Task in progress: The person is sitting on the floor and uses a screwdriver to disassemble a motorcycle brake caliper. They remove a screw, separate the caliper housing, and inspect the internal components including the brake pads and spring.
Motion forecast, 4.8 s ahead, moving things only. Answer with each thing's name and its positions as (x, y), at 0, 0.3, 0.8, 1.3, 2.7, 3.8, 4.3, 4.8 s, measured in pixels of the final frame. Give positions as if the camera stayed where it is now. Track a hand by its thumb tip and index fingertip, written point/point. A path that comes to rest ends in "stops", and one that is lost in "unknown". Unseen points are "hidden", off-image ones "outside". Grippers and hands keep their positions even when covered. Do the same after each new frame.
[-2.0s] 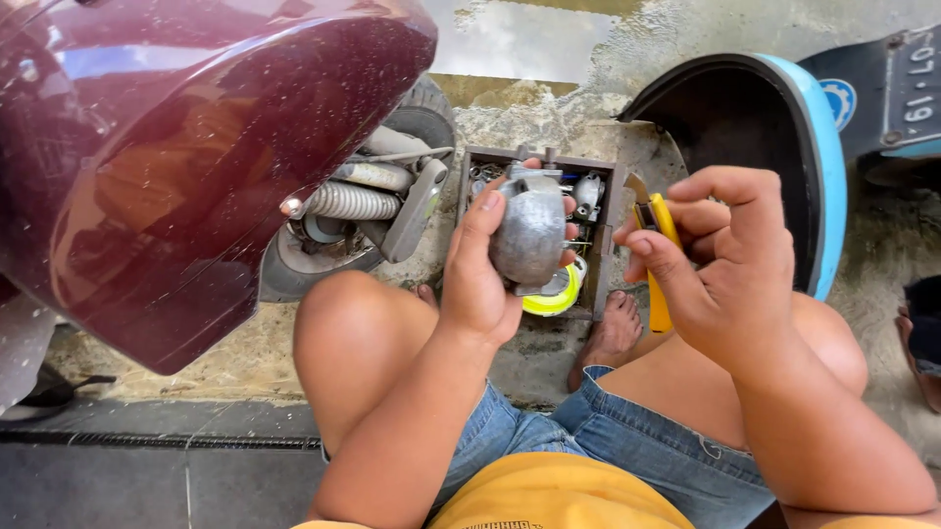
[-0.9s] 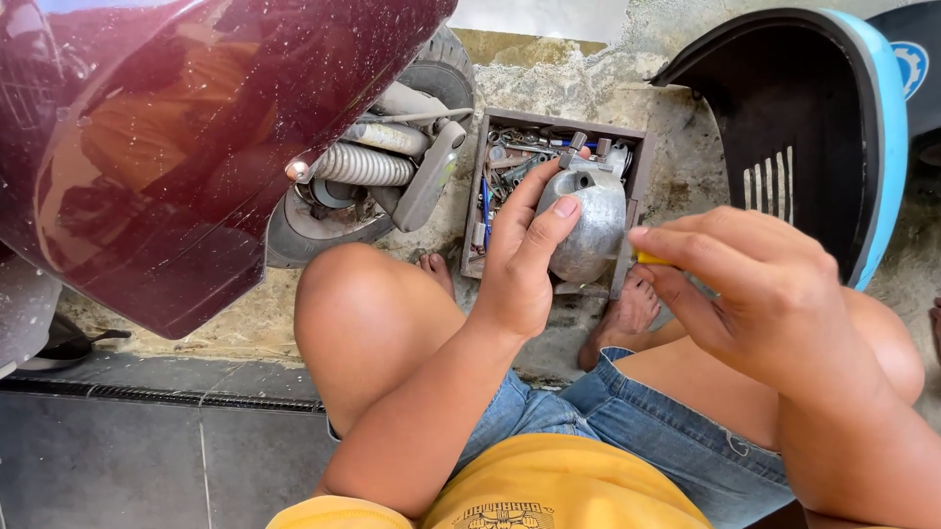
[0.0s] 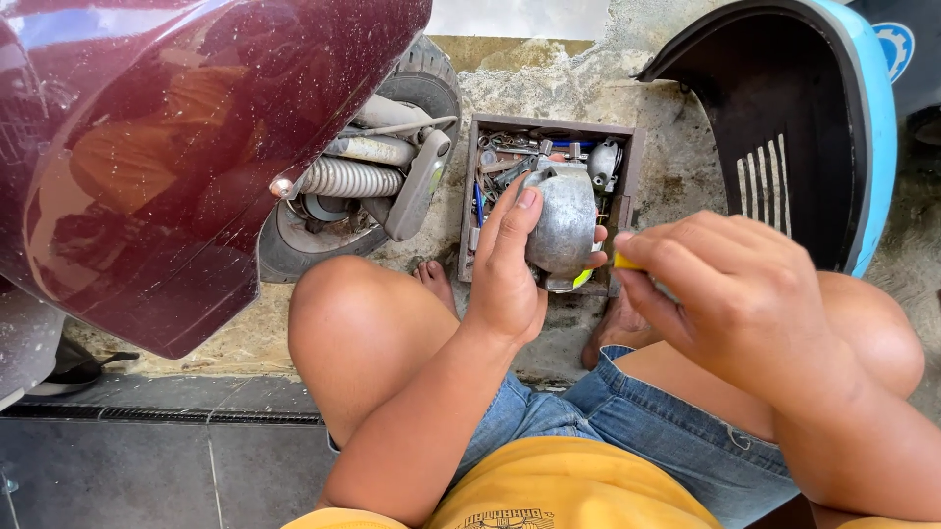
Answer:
left hand: (529, 196)/(557, 158) (531, 196)/(557, 160) (535, 199)/(554, 163) (544, 208)/(548, 170) (561, 202)/(556, 157) (562, 201)/(555, 155) (560, 201)/(553, 158) (554, 202)/(554, 160)

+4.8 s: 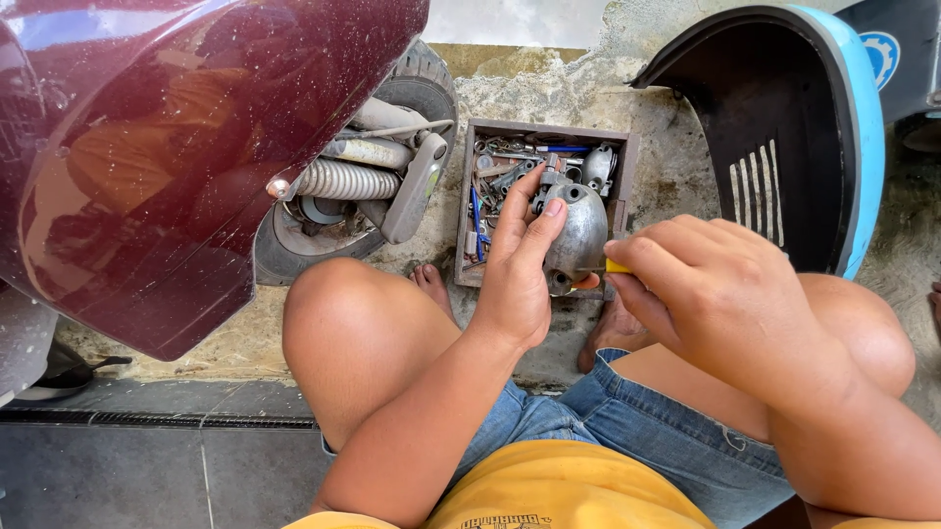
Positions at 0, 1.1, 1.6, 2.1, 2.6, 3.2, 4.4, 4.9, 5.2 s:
grey metal housing with spring and adjuster screws: (570, 234) (577, 239) (575, 238) (579, 237) (581, 237) (581, 248) (588, 259) (556, 242) (530, 223)
yellow utility knife: (619, 266) (635, 246) (629, 259) (631, 257) (655, 237) (703, 217) (707, 208) (705, 194) (652, 224)
left hand: (552, 206)/(552, 164) (558, 214)/(567, 181) (556, 210)/(566, 177) (561, 212)/(566, 175) (588, 244)/(571, 180) (573, 257)/(589, 192) (575, 264)/(610, 197) (527, 234)/(559, 182) (492, 224)/(517, 158)
right hand: (621, 281)/(619, 255) (636, 256)/(636, 229) (632, 276)/(627, 244) (630, 270)/(632, 244) (649, 251)/(653, 224) (685, 226)/(690, 194) (676, 221)/(680, 186) (670, 192)/(677, 165) (558, 225)/(557, 211)

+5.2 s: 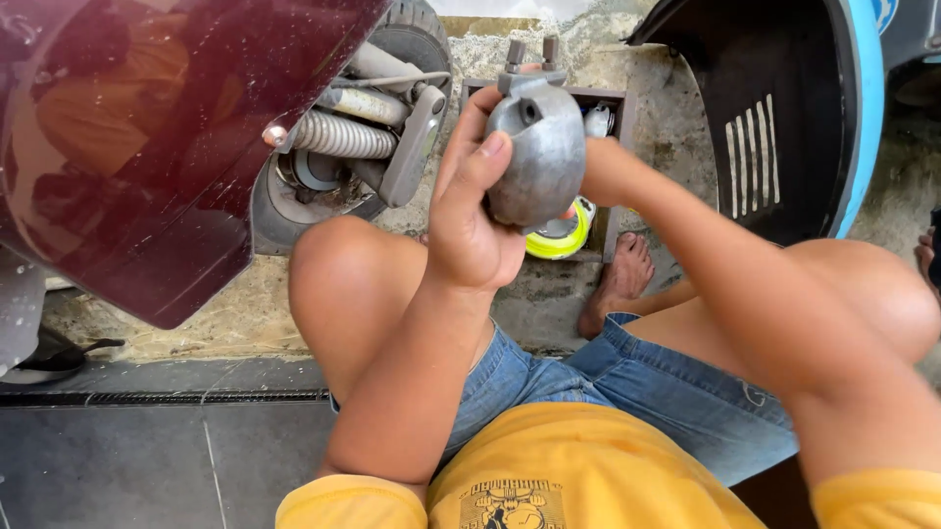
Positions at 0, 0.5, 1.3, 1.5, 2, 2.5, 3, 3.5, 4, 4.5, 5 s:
grey metal housing with spring and adjuster screws: (535, 150) (546, 159) (612, 233) (609, 232) (602, 217) (595, 181) (583, 179) stops
yellow utility knife: (657, 156) (597, 204) (560, 160) (560, 160) (560, 160) hidden hidden hidden hidden hidden hidden
left hand: (498, 147)/(520, 86) (563, 184)/(532, 74) (637, 232)/(637, 179) (621, 241)/(630, 177) (586, 196)/(604, 151) (567, 172)/(566, 150) (560, 177)/(548, 158) stops
right hand: (559, 183)/(559, 171) (545, 147)/(529, 137) (684, 208)/(695, 230) (672, 220)/(689, 232) (689, 210)/(685, 215) (706, 204)/(709, 192) (706, 207)/(712, 191) (698, 220)/(708, 184) (699, 215)/(702, 189) (706, 208)/(698, 183) (695, 220)/(713, 188)

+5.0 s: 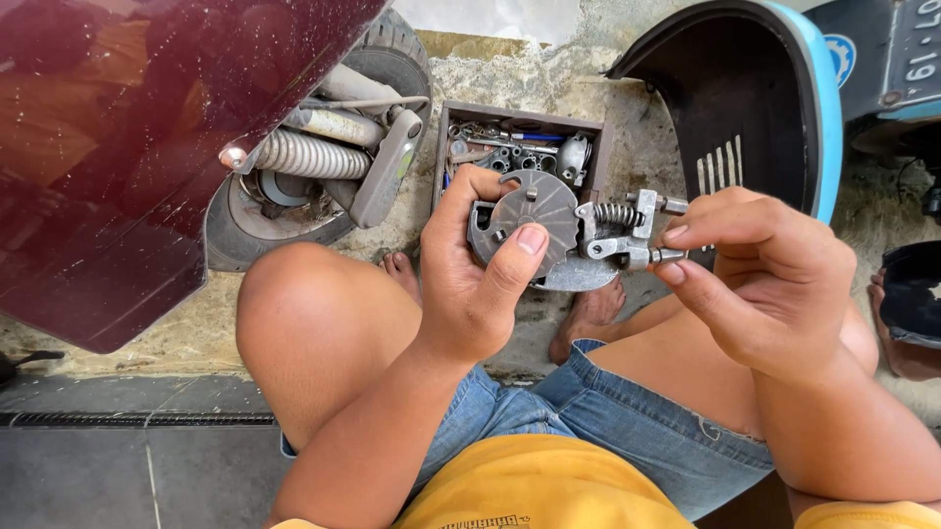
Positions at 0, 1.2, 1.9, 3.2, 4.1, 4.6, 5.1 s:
grey metal housing with spring and adjuster screws: (553, 231) (551, 229) (549, 229) (554, 229) (304, 403) outside outside
left hand: (530, 237)/(520, 208) (533, 237)/(521, 208) (532, 239)/(520, 205) (534, 241)/(526, 206) (265, 480)/(234, 439) outside outside
right hand: (666, 273)/(684, 244) (668, 264)/(677, 242) (661, 257)/(669, 242) (671, 244)/(670, 246) (459, 328)/(446, 321) outside (251, 500)/(184, 513)

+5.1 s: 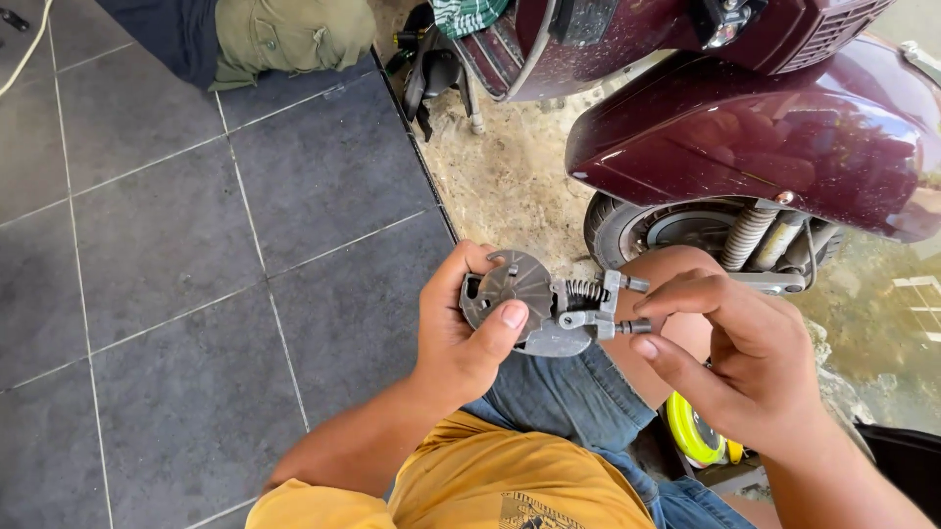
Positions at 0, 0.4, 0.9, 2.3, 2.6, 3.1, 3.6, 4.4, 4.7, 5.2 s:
grey metal housing with spring and adjuster screws: (529, 303) (538, 312) (563, 329) (495, 255) (468, 260) (496, 267) (534, 282) (840, 373) outside outside
left hand: (518, 310)/(499, 284) (529, 318)/(505, 294) (555, 338)/(534, 310) (481, 262)/(457, 239) (455, 269)/(425, 251) (480, 277)/(456, 258) (522, 292)/(499, 262) (864, 387)/(846, 342) outside outside
right hand: (646, 351)/(648, 320) (652, 364)/(657, 335) (680, 376)/(678, 370) (614, 279)/(616, 261) (586, 286)/(580, 246) (603, 301)/(600, 270) (654, 334)/(655, 299) outside/(932, 470) outside outside

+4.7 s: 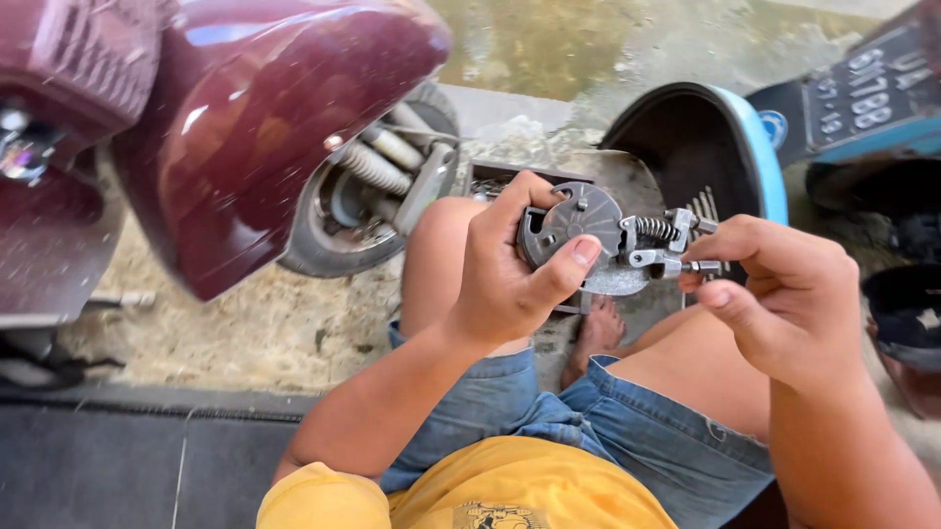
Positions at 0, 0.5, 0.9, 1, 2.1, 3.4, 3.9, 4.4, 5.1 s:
grey metal housing with spring and adjuster screws: (595, 240) (662, 211) (634, 200) (630, 199) (629, 206) stops
left hand: (585, 251)/(564, 220) (677, 207)/(654, 199) (643, 200)/(626, 193) (639, 198)/(621, 191) (637, 203)/(620, 198) stops
right hand: (695, 287)/(698, 263) (744, 238)/(725, 271) (706, 230)/(699, 252) (696, 238)/(696, 235) (704, 243)/(700, 244) (698, 223)/(702, 216) (702, 217)/(693, 215) (710, 209)/(693, 230) (698, 221)/(698, 212)

